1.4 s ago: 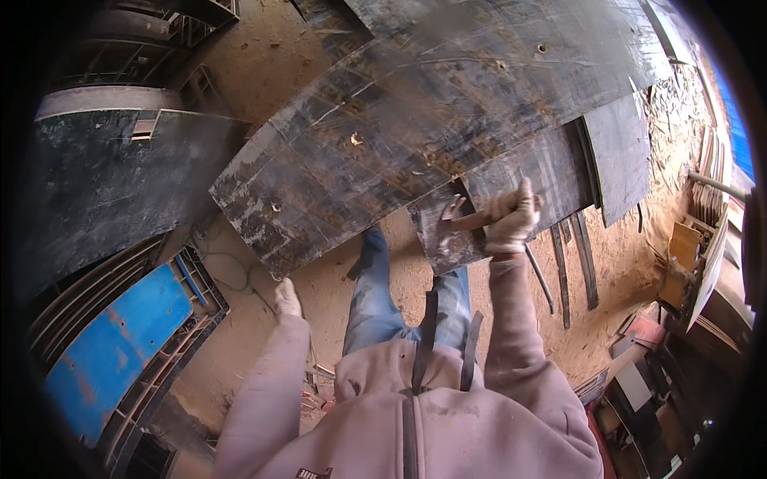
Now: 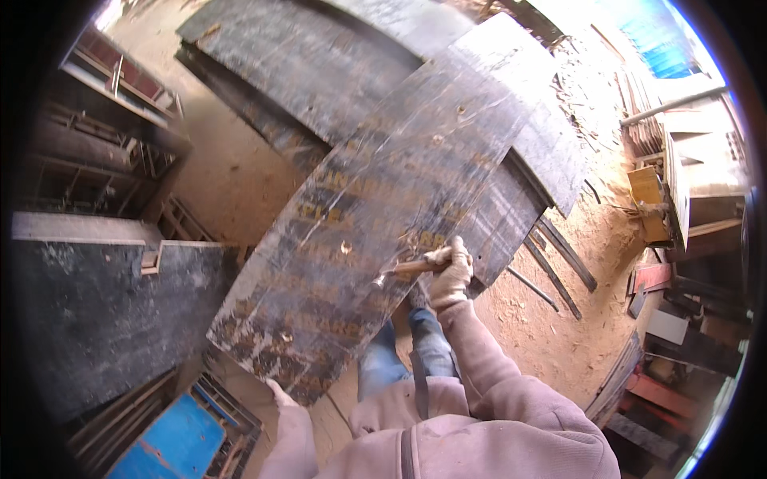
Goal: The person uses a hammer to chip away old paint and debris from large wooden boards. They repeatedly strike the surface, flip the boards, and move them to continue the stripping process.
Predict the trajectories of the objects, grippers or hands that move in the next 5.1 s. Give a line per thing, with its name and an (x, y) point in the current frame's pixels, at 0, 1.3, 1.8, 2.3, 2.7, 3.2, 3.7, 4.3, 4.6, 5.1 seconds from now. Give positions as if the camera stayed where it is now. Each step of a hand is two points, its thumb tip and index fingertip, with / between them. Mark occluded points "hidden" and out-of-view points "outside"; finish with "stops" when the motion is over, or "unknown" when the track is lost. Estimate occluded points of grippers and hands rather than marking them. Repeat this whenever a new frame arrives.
claw hammer with wooden handle: (410, 268) (586, 107) (496, 133) (469, 146) (474, 155) (471, 208) (491, 268) (496, 400) (484, 446) outside
dark plywood board with yellow lettering: (389, 198) (381, 198) (381, 197) (379, 194) (378, 188) (402, 164) (436, 214) (491, 353) (523, 412) (547, 458)
left hand: (266, 380)/(277, 386) (259, 396)/(269, 402) (265, 398)/(275, 404) (262, 395)/(273, 400) (261, 392)/(271, 397) (259, 377)/(266, 382) (251, 385)/(253, 385) (234, 395)/(229, 387) (316, 388)/(296, 368) (557, 388)/(539, 366)
right hand: (462, 241)/(449, 260) (553, 128)/(535, 124) (494, 138)/(480, 152) (473, 153)/(469, 174) (463, 173)/(464, 187) (458, 202)/(453, 208) (459, 276)/(460, 276) (485, 387)/(482, 398) (487, 438)/(485, 436) outside

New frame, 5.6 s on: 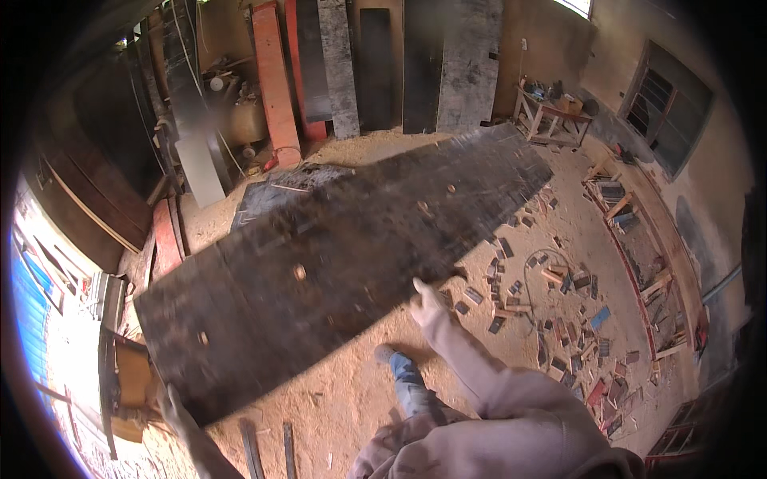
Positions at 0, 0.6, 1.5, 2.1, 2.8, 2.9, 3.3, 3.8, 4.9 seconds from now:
claw hammer with wooden handle: (441, 281) (362, 378) (262, 477) outside outside outside hidden hidden hidden
left hand: (170, 388)/(165, 382) outside outside outside unknown
right hand: (419, 276)/(418, 287) (381, 330)/(392, 326) outside outside outside unknown

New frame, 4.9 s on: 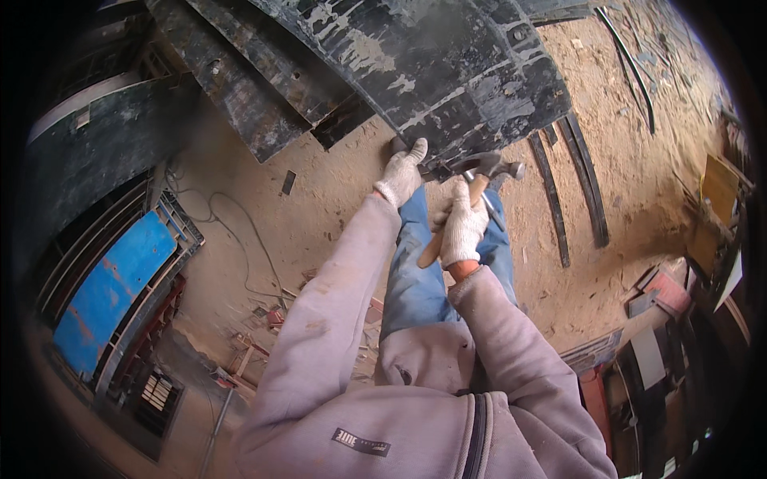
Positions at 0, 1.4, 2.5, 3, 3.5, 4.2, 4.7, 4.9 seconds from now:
claw hammer with wooden handle: (475, 192) (453, 205) (474, 214) (599, 121) (585, 141) (589, 159) (499, 205) (521, 205)
dark plywood board with white paint drips: (413, 48) (381, 31) outside outside outside outside outside hidden
left hand: (421, 139)/(429, 139) (406, 129)/(430, 134) (412, 136)/(433, 148) (420, 141)/(445, 150) (420, 146)/(440, 155) (422, 155)/(429, 165) (465, 176)/(448, 189) (498, 190)/(472, 207)
right hand: (459, 186)/(454, 197) (441, 217)/(449, 208) (457, 218)/(470, 202) (591, 131)/(587, 131) (580, 145)/(585, 147) (566, 152)/(564, 150) (504, 178)/(470, 167) (524, 181)/(505, 169)

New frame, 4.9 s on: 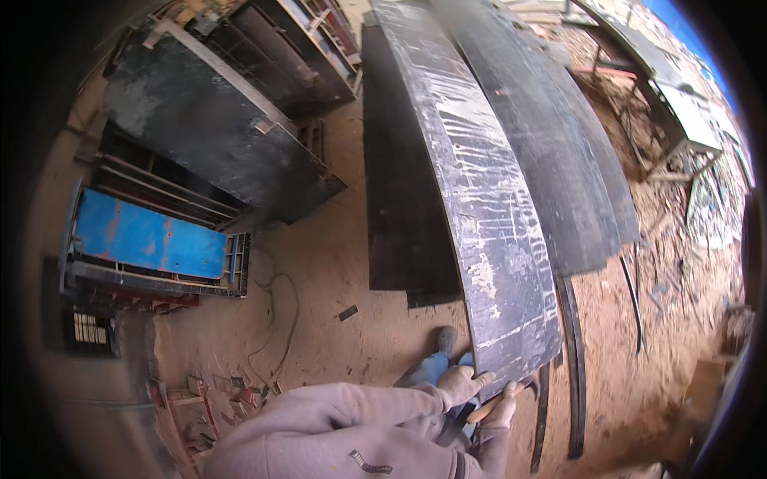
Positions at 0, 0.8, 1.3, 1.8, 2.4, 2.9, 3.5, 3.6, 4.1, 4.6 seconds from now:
claw hammer with wooden handle: (506, 398) (535, 360) (482, 310) (438, 313) (459, 341) (443, 337) (421, 334) (438, 323) (443, 329) (427, 339)
dark plywood board with white paint drips: (477, 174) (483, 224) (473, 207) (478, 220) (478, 212) (479, 213) stops
left hand: (494, 377)/(472, 386) (459, 286)/(471, 300) (455, 256)/(461, 281) stops
right hand: (514, 381)/(505, 371) (539, 366)/(517, 364) (471, 301)/(465, 310) (434, 301)/(433, 309) (444, 331)/(442, 334) (436, 320)/(449, 326) (423, 323)/(420, 328) (426, 320)/(425, 326) (435, 317)/(431, 322) (437, 316)/(436, 322)

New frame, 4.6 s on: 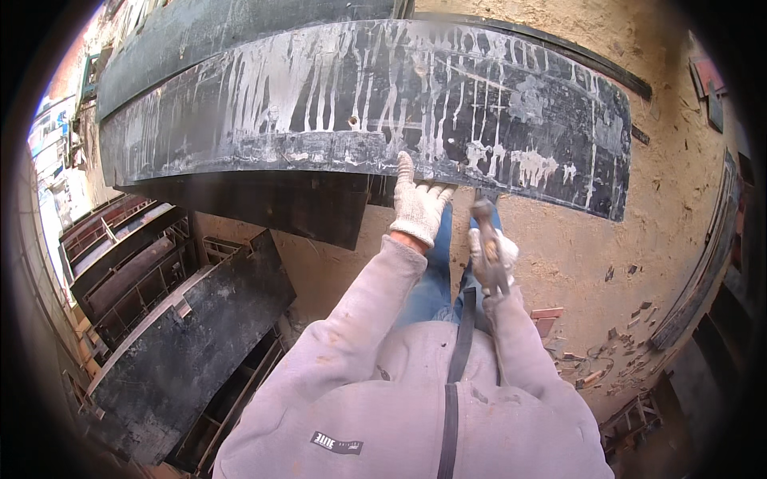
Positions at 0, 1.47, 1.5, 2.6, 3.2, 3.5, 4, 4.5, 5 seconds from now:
claw hammer with wooden handle: (490, 251) (477, 204) (476, 201) (530, 198) (539, 197) (534, 200) (550, 191) (450, 209) (373, 177)
dark plywood board with white paint drips: (348, 102) (349, 97) (349, 98) (347, 98) (319, 100) (313, 103) (313, 106) (230, 120) (270, 113)
left hand: (396, 158)/(426, 163) (413, 148)/(428, 163) (413, 148)/(424, 164) (416, 164)/(424, 167) (472, 175)/(465, 167) (465, 192)/(462, 184) (315, 213)/(320, 208) (210, 146)/(190, 138) (216, 127)/(196, 116)
right hand: (466, 225)/(472, 228) (484, 220)/(488, 219) (487, 219)/(490, 216) (512, 186)/(507, 180) (512, 186)/(516, 177) (508, 188)/(511, 178) (525, 184)/(527, 174) (448, 211)/(444, 214) (371, 162)/(362, 170)

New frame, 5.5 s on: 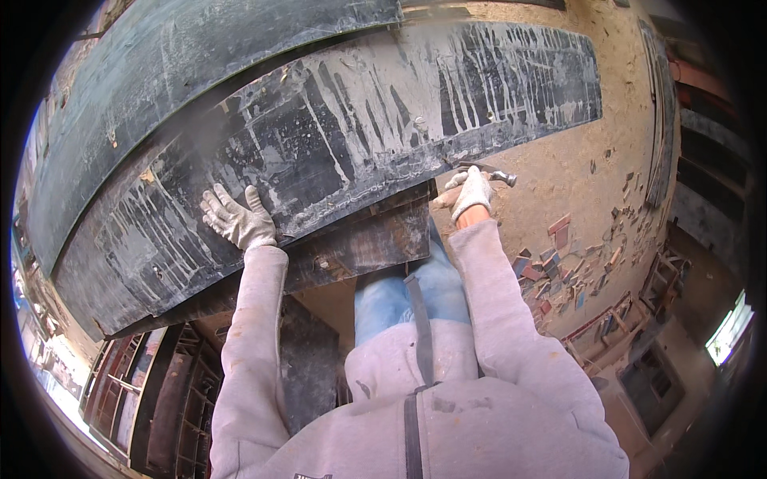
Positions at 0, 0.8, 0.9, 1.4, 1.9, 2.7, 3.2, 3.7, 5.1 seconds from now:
claw hammer with wooden handle: (472, 182) (454, 180) (452, 185) (417, 170) (412, 111) (410, 122) (354, 90) (322, 88) (415, 143)
dark plywood board with white paint drips: (324, 144) (350, 138) (349, 139) (333, 134) (317, 139) (336, 165) (350, 150) (354, 143) (355, 195)
left hand: (253, 186)/(214, 184) (247, 192)/(210, 191) (247, 192)/(209, 192) (253, 194)/(214, 192) (257, 189)/(218, 187) (240, 172)/(226, 180) (245, 169)/(218, 160) (245, 171)/(215, 161) (261, 206)/(249, 225)
right hand: (475, 167)/(466, 177) (448, 161)/(450, 174) (456, 164)/(458, 180) (418, 151)/(410, 166) (417, 84)/(403, 99) (432, 96)/(398, 101) (359, 71)/(335, 73) (315, 66)/(307, 77) (403, 157)/(391, 169)

